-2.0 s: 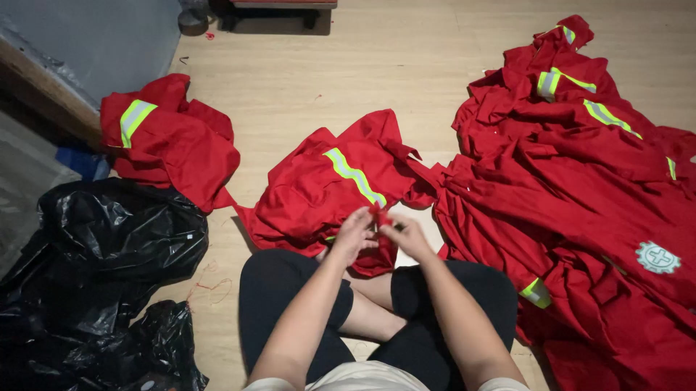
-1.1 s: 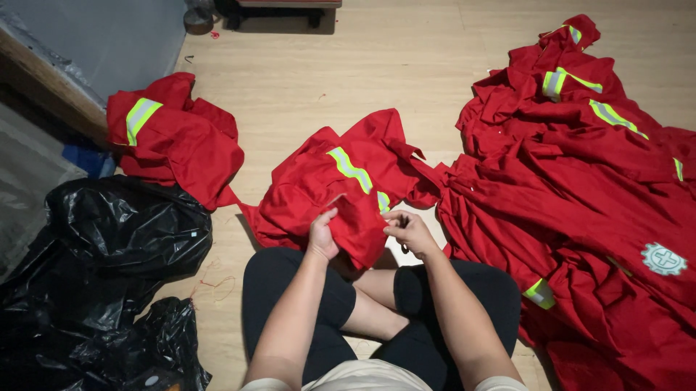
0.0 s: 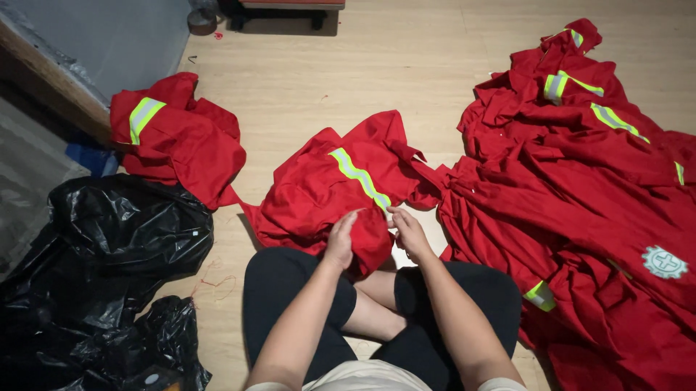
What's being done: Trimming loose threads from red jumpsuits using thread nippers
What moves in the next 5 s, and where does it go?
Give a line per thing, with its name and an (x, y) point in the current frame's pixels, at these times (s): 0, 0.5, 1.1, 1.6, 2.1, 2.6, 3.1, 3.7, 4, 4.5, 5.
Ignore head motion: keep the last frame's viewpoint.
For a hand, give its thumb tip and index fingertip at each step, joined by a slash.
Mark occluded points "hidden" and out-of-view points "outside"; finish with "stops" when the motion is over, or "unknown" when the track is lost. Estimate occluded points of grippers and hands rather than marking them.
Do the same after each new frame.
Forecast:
red jumpsuit with reflective stripes: (338, 195) (337, 202) (339, 208) (336, 214) (335, 210) (337, 204) (336, 200) (337, 190) stops
small black thread nippers: (394, 229) (404, 257) hidden hidden hidden (405, 315) (401, 283) (396, 247) (400, 247) (389, 246) hidden
left hand: (353, 213)/(360, 209) (355, 226)/(351, 214) (372, 284)/(370, 277) (373, 321)/(376, 324) (372, 342)/(369, 344) (379, 347)/(382, 341) (381, 332)/(386, 324) (388, 272)/(389, 268) (390, 258)/(386, 260) (378, 240)/(379, 243) (375, 245)/(388, 235)
right hand: (396, 213)/(388, 210) (381, 280)/(387, 220) (405, 297)/(393, 285) (402, 321)/(402, 319) (409, 326)/(397, 317) (390, 311)/(389, 322) (388, 309)/(387, 308) (388, 259)/(386, 256) (394, 262)/(392, 256) (391, 255)/(394, 252) (386, 252)/(382, 247)

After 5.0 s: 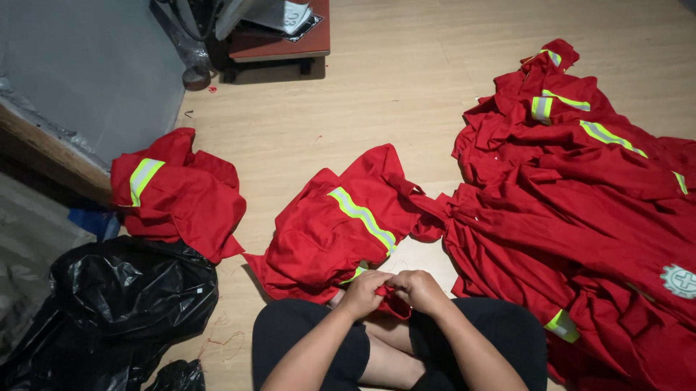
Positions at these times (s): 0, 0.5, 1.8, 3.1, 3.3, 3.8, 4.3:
small black thread nippers: hidden hidden hidden (422, 228) (417, 250) (416, 270) hidden
left hand: (382, 287)/(394, 276) (385, 286)/(388, 286) (361, 267)/(354, 246) (281, 252)/(283, 245) (302, 251)/(300, 240) (415, 273)/(408, 249) (375, 295)/(373, 292)
right hand: (394, 292)/(390, 288) (393, 287)/(396, 295) (445, 244)/(445, 228) (410, 230)/(410, 219) (418, 237)/(421, 229) (410, 259)/(409, 255) (427, 260)/(417, 259)

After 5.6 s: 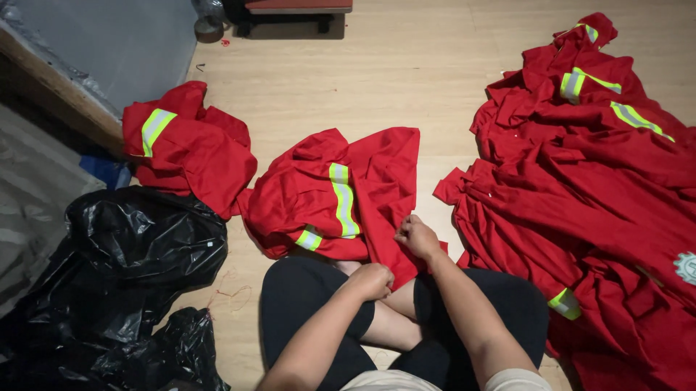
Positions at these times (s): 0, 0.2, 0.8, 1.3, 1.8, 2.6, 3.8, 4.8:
red jumpsuit with reflective stripes: (339, 204) (339, 205) (341, 205) (353, 205) (357, 205) (367, 202) (372, 208) (382, 211)
left hand: (389, 294)/(387, 289) (388, 295)/(387, 289) (397, 276)/(395, 272) (294, 215)/(257, 238) (375, 257)/(387, 249) (357, 227)/(353, 220) (383, 259)/(348, 202) (349, 182)/(355, 177)
right hand: (395, 237)/(397, 234) (398, 228)/(400, 228) (403, 259)/(406, 255) (452, 230)/(450, 228) (411, 219)/(413, 198) (449, 209)/(461, 197) (395, 207)/(401, 216) (415, 180)/(433, 166)

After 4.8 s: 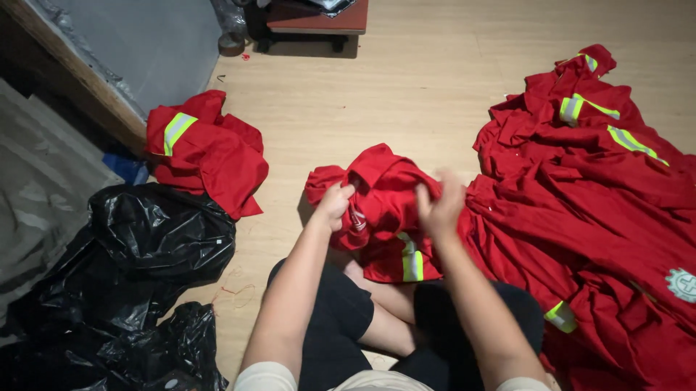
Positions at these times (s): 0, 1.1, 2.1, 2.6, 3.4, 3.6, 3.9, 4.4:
left hand: (356, 186)/(362, 183) (405, 225)/(405, 221) (392, 246)/(392, 244) (400, 259)/(384, 220) (396, 243)/(403, 234) (403, 237)/(405, 238) (375, 222)/(376, 216) (390, 231)/(390, 229)
right hand: (418, 185)/(436, 172) (436, 201)/(437, 199) (395, 252)/(398, 243) (400, 249)/(408, 256) (433, 222)/(426, 223) (425, 228)/(419, 232) (444, 218)/(437, 214) (443, 217)/(436, 214)

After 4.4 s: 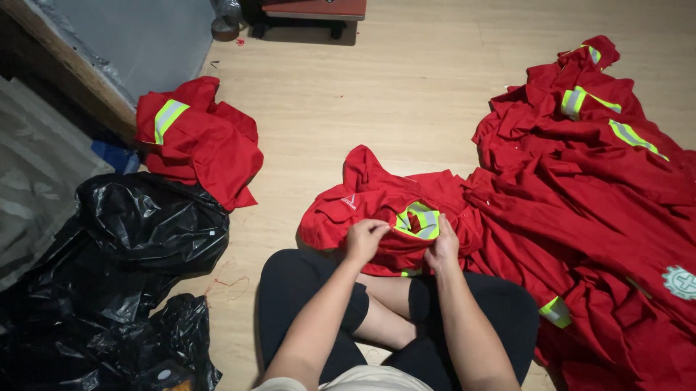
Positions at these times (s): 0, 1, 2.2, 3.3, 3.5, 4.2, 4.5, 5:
red jumpsuit with reflective stripes: (386, 216) (387, 216) (370, 210) stops
left hand: (388, 226)/(388, 225) (371, 220)/(373, 219) (360, 221)/(361, 222) (365, 237)/(366, 237) (367, 238)/(366, 238) (369, 243)/(374, 227) (361, 232)/(363, 230) (369, 244)/(370, 242)
right hand: (442, 213)/(435, 210) (463, 222)/(475, 227) (448, 249)/(452, 248) (379, 254)/(384, 239) (376, 251)/(382, 235) (378, 253)/(383, 239) (381, 250)/(388, 237) (383, 250)/(390, 237)

